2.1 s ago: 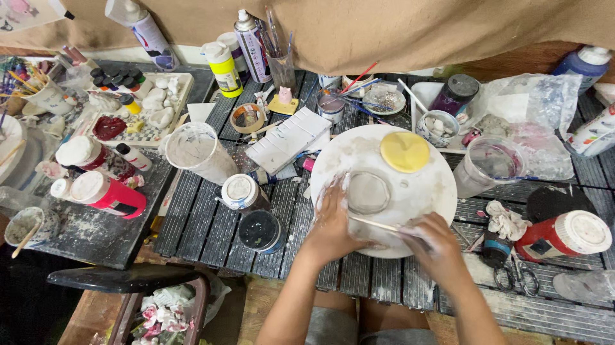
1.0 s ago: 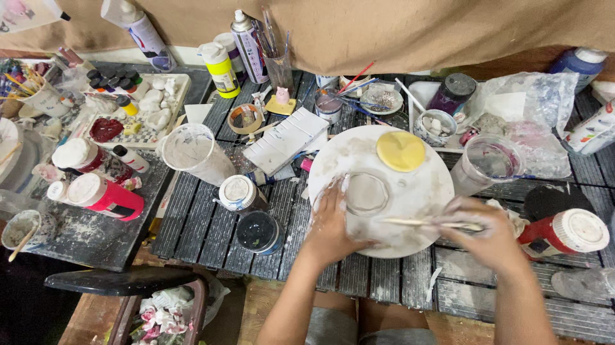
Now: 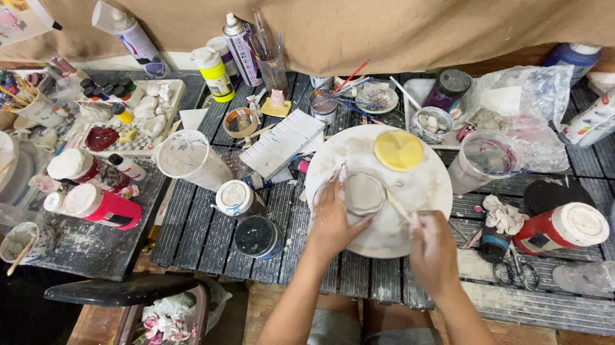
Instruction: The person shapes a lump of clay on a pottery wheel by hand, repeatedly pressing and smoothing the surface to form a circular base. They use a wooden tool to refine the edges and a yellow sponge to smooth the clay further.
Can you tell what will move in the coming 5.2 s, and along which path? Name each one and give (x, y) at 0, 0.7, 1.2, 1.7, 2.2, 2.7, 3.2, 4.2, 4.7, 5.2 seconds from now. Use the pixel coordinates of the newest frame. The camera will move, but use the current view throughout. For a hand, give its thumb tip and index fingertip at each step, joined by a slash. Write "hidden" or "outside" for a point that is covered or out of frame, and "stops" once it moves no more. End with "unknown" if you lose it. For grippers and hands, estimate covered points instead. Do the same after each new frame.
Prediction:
wooden modeling tool: (402, 210) (447, 204) (415, 202) stops
round yellow sponge: (399, 150) (399, 150) (381, 143) (381, 133) (369, 142) (354, 160) (333, 175) (349, 168) (377, 164) (367, 169)
left hand: (373, 219)/(340, 171) (391, 227)/(349, 185) (367, 209)/(339, 174) (348, 197)/(332, 173) (346, 195)/(330, 172) (343, 190)/(329, 174) (378, 229)/(330, 176) (372, 225)/(331, 173) (373, 226)/(340, 178) (374, 226)/(325, 171)
right hand: (414, 223)/(408, 227) (458, 204)/(465, 202) (393, 174)/(387, 135) (384, 150)/(386, 112) (380, 151)/(366, 133) (361, 165)/(348, 154) (342, 182)/(333, 178) (357, 173)/(347, 169) (383, 169)/(370, 162) (369, 177)/(359, 168)

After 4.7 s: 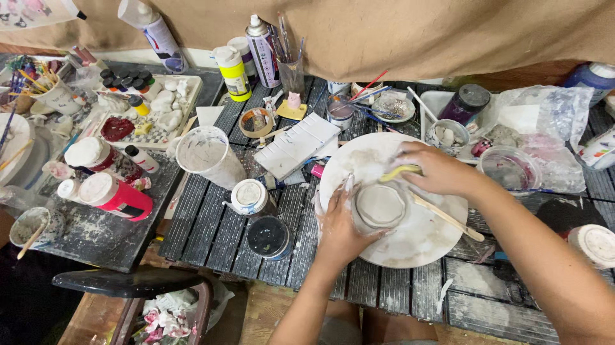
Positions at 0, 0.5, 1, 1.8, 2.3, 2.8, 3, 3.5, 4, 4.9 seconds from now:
round yellow sponge: (401, 172) (391, 176) (381, 185) (388, 181) (386, 183) (384, 181) (394, 180) (407, 197) (386, 196) (394, 201)
left hand: (388, 234)/(359, 184) (389, 234)/(345, 176) (388, 235)/(352, 179) (387, 234)/(358, 183) (387, 232)/(359, 183) (387, 233)/(357, 181) (377, 231)/(359, 182) (365, 223)/(358, 192) (368, 218)/(359, 179) (365, 218)/(354, 182)
right hand: (401, 178)/(388, 170) (387, 185)/(378, 175) (385, 191)/(374, 183) (389, 190)/(384, 179) (385, 194)/(376, 181) (384, 193)/(372, 183) (395, 195)/(383, 177) (401, 205)/(402, 186) (389, 207)/(387, 193) (398, 210)/(386, 197)

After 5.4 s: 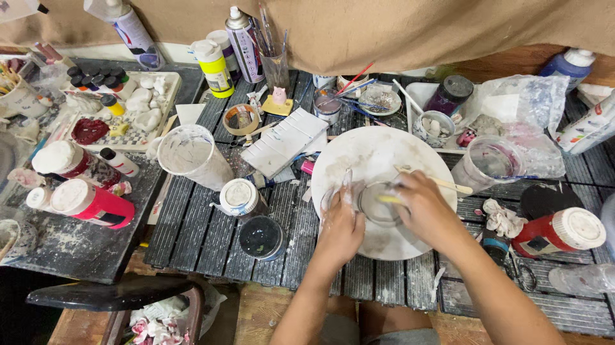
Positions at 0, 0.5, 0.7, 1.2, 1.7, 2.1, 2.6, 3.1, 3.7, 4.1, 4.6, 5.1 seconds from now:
round yellow sponge: (390, 199) (390, 184) (370, 198) (375, 193) (371, 195) (376, 186) (372, 197) (380, 174) (371, 171) (376, 176) (418, 182) (471, 197)
left hand: (361, 212)/(349, 178) (362, 213)/(354, 178) (360, 211)/(341, 172) (360, 211)/(339, 171) (360, 212)/(338, 172) (358, 211)/(337, 171) (359, 211)/(337, 169) (361, 215)/(346, 172) (349, 206)/(331, 177) (351, 198)/(341, 175) (364, 206)/(359, 175) (383, 195)/(384, 174)
right hand: (392, 208)/(378, 198) (392, 192)/(387, 180) (380, 199)/(365, 189) (385, 199)/(370, 190) (380, 198)/(365, 188) (387, 195)/(372, 184) (388, 200)/(370, 190) (390, 180)/(380, 172) (374, 177)/(355, 175) (384, 179)/(368, 177) (422, 189)/(409, 180) (469, 192)/(459, 178)

